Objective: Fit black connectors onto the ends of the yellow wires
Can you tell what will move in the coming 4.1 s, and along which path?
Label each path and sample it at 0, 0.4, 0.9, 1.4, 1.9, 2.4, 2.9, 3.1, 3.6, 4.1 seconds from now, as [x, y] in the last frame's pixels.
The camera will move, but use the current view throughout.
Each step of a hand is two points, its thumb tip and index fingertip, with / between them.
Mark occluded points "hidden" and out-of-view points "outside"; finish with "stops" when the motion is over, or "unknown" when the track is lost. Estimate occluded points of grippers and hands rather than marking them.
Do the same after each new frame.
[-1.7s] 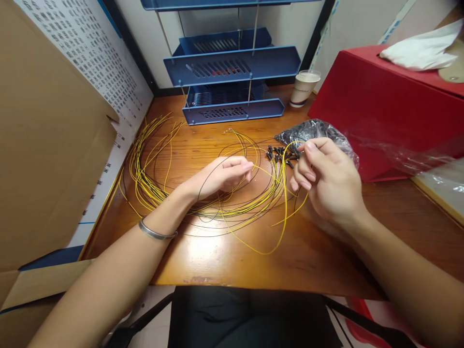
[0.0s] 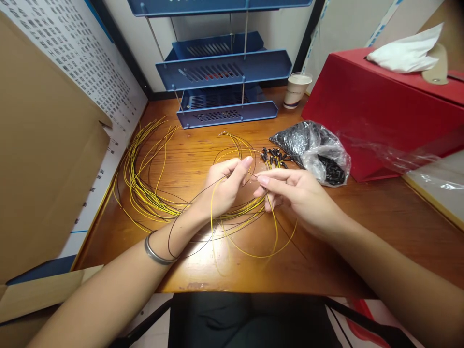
yellow and black wire pair: [212, 208] [192, 214] [190, 235] [167, 252] [164, 249] [164, 251] [181, 268] [181, 268] [170, 261] [170, 259]
left hand: [255, 158]/[241, 186] [223, 136]/[224, 169] [260, 168]/[252, 199] [260, 165]/[253, 194] [250, 157]/[247, 184] [253, 158]/[242, 183] [264, 175]/[255, 188] [256, 169]/[249, 184] [260, 173]/[253, 182] [247, 157]/[241, 166]
right hand: [257, 180]/[251, 182] [257, 178]/[251, 181] [255, 180]/[252, 170] [257, 177]/[255, 168] [255, 179]/[249, 165] [259, 181]/[251, 169] [260, 177]/[256, 168] [262, 177]/[256, 167] [260, 177]/[254, 169] [260, 178]/[252, 166]

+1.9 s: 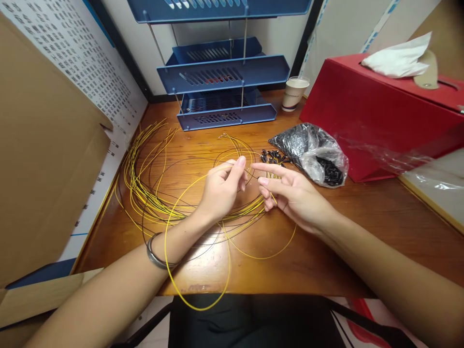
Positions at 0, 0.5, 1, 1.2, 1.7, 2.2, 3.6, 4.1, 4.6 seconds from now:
yellow and black wire pair: [166, 251] [166, 253] [182, 270] [183, 270] [172, 263] [172, 261] [172, 257] [170, 256] [172, 262]
left hand: [250, 159]/[247, 186] [253, 160]/[242, 185] [264, 177]/[255, 190] [256, 171]/[249, 185] [260, 175]/[253, 184] [247, 159]/[241, 168] [251, 161]/[249, 165] [249, 159]/[246, 163] [252, 171]/[252, 173]

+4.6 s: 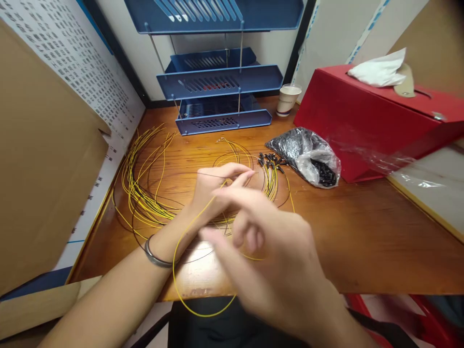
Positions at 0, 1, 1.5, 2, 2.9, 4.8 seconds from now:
yellow and black wire pair: [174, 266] [165, 243] [160, 230] [150, 226] hidden hidden
yellow wire with black connector: hidden hidden hidden [251, 175] [246, 147] hidden
left hand: [251, 173]/[251, 175] [200, 135]/[200, 137] [184, 130]/[182, 129] [152, 125]/[131, 83] [236, 201]/[214, 197] [221, 150]/[217, 143]

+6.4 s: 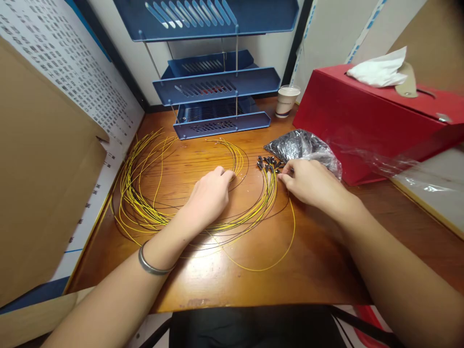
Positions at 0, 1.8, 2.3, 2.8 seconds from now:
thin black wire: [283, 208] [270, 221] [268, 221] hidden
left hand: [228, 181]/[232, 180] [253, 181]/[252, 179] [253, 180]/[252, 178] unknown

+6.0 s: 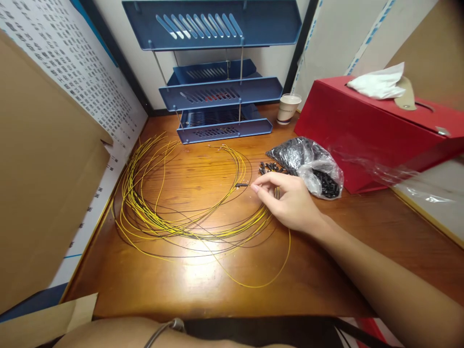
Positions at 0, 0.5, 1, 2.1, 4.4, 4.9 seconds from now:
thin black wire: [262, 240] [263, 241] hidden [264, 232] [269, 223] [268, 224]

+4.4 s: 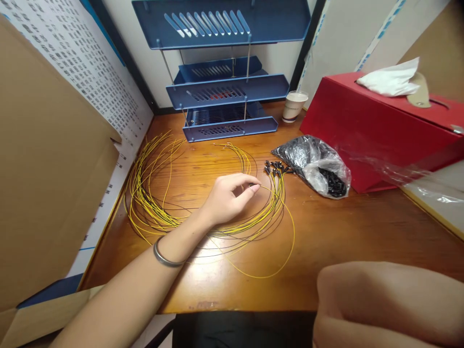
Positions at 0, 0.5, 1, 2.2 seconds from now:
left hand: [258, 187]/[261, 187] [256, 186]/[259, 186] [253, 183]/[257, 180] [255, 182]/[255, 178]

